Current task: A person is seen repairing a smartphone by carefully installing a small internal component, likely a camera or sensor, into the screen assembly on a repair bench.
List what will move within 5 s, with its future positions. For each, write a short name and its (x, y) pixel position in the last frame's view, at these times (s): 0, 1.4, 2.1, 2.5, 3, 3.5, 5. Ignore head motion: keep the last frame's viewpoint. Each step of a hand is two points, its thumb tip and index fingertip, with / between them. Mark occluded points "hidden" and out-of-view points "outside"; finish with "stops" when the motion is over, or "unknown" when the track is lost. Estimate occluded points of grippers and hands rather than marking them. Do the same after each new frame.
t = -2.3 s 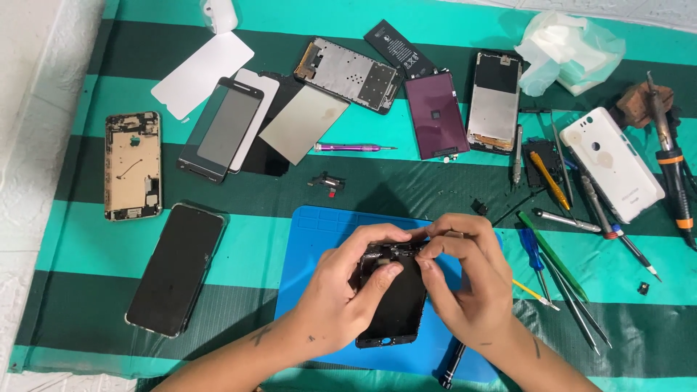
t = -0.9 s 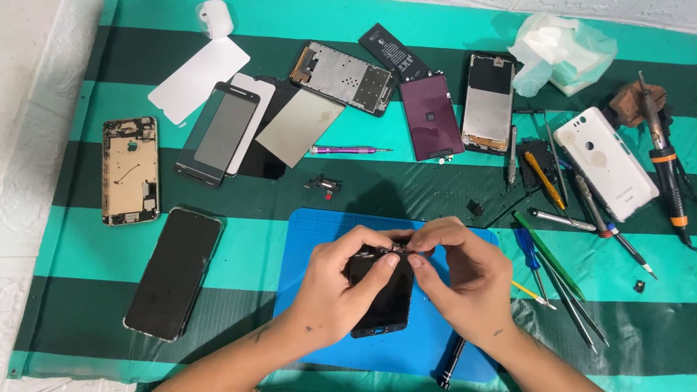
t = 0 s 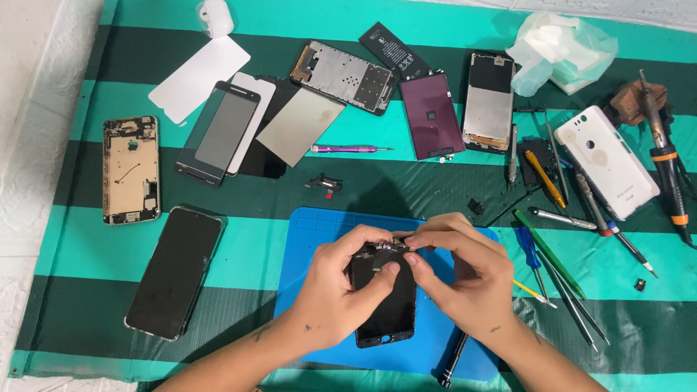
small camera and sensor flex cable: (392, 247) (394, 252) (401, 269) (404, 275) (406, 279) (408, 277) (391, 247)
left hand: (396, 265)/(400, 247) (395, 258)/(398, 252) (404, 279)/(405, 263) (405, 285)/(405, 265) (402, 283)/(403, 268) (398, 278)/(403, 268) (383, 271)/(401, 245)
right hand: (406, 261)/(408, 244) (409, 269)/(409, 264) (412, 291)/(413, 278) (421, 297)/(415, 285) (424, 301)/(418, 289) (429, 303)/(419, 289) (413, 270)/(409, 256)

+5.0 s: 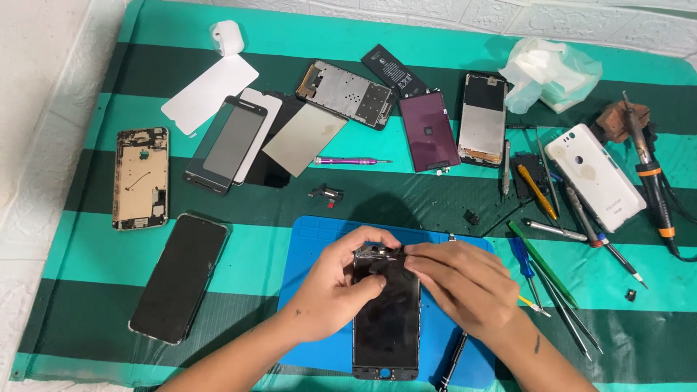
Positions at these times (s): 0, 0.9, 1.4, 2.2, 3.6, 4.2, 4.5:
small camera and sensor flex cable: (390, 254) (390, 257) (390, 255) (389, 258) (402, 336) (425, 382) (427, 390)
left hand: (382, 278)/(400, 252) (384, 268)/(404, 254) (385, 270)/(405, 248) (391, 272)/(410, 248) (397, 339)/(409, 307) outside/(456, 338) outside/(461, 343)
right hand: (411, 276)/(407, 262) (406, 282)/(407, 274) (410, 281)/(407, 272) (406, 280)/(404, 267) (420, 335)/(413, 306) (438, 373)/(440, 377) (435, 377)/(446, 381)

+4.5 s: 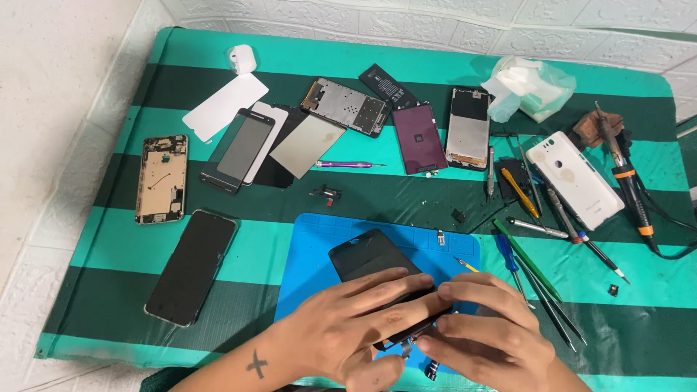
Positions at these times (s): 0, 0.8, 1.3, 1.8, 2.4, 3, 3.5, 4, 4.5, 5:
black phone screen assembly: (379, 272) (393, 289) (400, 293) (389, 305) (387, 299) (381, 285) (379, 285) (377, 284) (374, 277) (373, 273)
small camera and sensor flex cable: (407, 345) (394, 308) (397, 308) (387, 278) (390, 259) (388, 239) (386, 239) (381, 238) stops
left hand: (405, 358)/(436, 302) (381, 307)/(368, 291) (390, 312)/(379, 294) (394, 290)/(374, 255) (392, 266)/(394, 252) (387, 241)/(393, 232) (378, 236)/(394, 227) (375, 229)/(389, 226) (364, 220)/(387, 234) (356, 256)/(380, 234)
right hand: (418, 343)/(425, 340) (414, 323)/(410, 319) (423, 327)/(412, 318) (413, 296)/(408, 276) (413, 265)/(406, 258) (410, 248)/(399, 237) (403, 242)/(399, 238) (399, 237)/(393, 237) (393, 242)/(392, 238) (390, 241)/(391, 239)

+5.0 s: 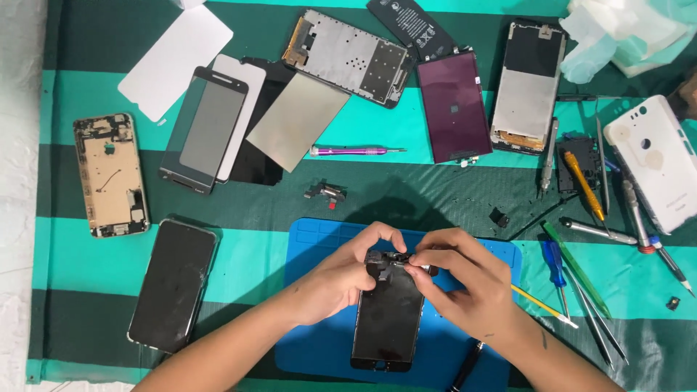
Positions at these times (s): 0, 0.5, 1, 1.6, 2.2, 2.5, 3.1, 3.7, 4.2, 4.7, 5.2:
black phone screen assembly: (390, 310) (392, 313) (397, 309) (398, 305) (398, 307) (398, 309) (397, 308) (396, 311) (398, 314) (401, 321) (399, 320)
small camera and sensor flex cable: (394, 260) (400, 261) (399, 258) (400, 258) (404, 261) (404, 261) (402, 261) (400, 264) (402, 270) (402, 280) (402, 276)
left hand: (369, 285)/(399, 253) (378, 289)/(395, 253) (400, 271)/(415, 249) (402, 270)/(408, 250) (399, 264)/(400, 259) (396, 265)/(397, 263) (395, 263)/(396, 262) (395, 266)/(395, 266) (397, 272)/(397, 272) (396, 285)/(398, 281) (396, 279)/(398, 277)
right hand: (412, 269)/(414, 265) (419, 279)/(418, 277) (415, 280)/(415, 272) (419, 274)/(419, 264) (416, 273)/(420, 265) (415, 276)/(420, 264) (423, 272)/(423, 266) (425, 284)/(419, 270) stops

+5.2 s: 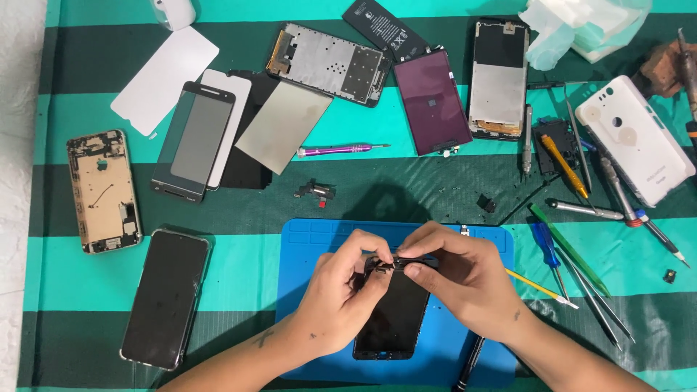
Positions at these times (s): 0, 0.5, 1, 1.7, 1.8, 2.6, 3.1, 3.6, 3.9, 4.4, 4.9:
black phone screen assembly: (394, 308) (394, 306) (396, 308) (398, 313) (398, 312) (398, 312) (397, 312) (398, 319) (398, 321) (399, 323) (399, 328)
left hand: (388, 268)/(389, 266) (384, 267)/(387, 267) (386, 270)/(388, 268) (391, 277)/(393, 268) (392, 278)/(391, 268) (396, 286)/(390, 273) (399, 280)/(389, 271) (391, 270)/(395, 264) (389, 262)/(392, 262) (384, 253)/(395, 255) (389, 262)/(398, 261)
right hand: (411, 270)/(403, 257) (412, 270)/(399, 253) (412, 275)/(399, 257) (412, 273)/(406, 266) (413, 272)/(405, 265) (411, 277)/(405, 268) (418, 281)/(410, 262) (419, 271)/(416, 270) (419, 267)/(417, 267) (421, 264)/(417, 262) (425, 259)/(417, 261)

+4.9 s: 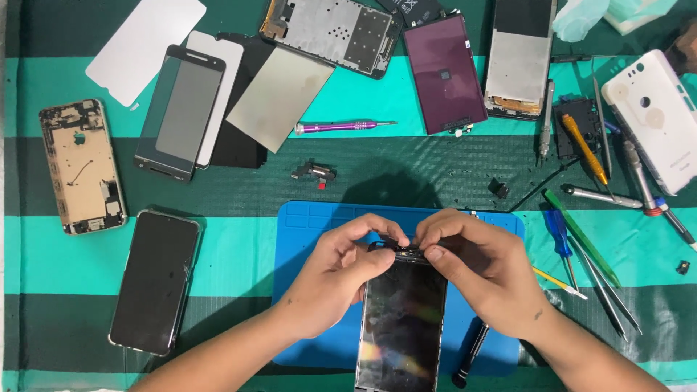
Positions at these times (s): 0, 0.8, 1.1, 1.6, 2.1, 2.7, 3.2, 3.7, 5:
black phone screen assembly: (403, 321) (400, 317) (399, 312) (396, 305) (394, 298) (397, 303) (397, 305) stops
small camera and sensor flex cable: (405, 250) (404, 245) (402, 242) (398, 240) (400, 236) (417, 253) (421, 257) (413, 256) (416, 261)
left hand: (393, 251)/(403, 250) (396, 254)/(405, 242) (389, 244)/(401, 241) (391, 245)/(403, 238) (388, 240)/(402, 233) (407, 266)/(407, 267) (411, 275)/(413, 270) stops
right hand: (432, 249)/(424, 251) (433, 241)/(423, 238) (424, 243)/(425, 240) (417, 247)/(416, 241) (420, 246)/(416, 246) (438, 251)/(434, 256) (434, 251)/(437, 260) (429, 264)/(435, 265) (437, 263)/(423, 258)

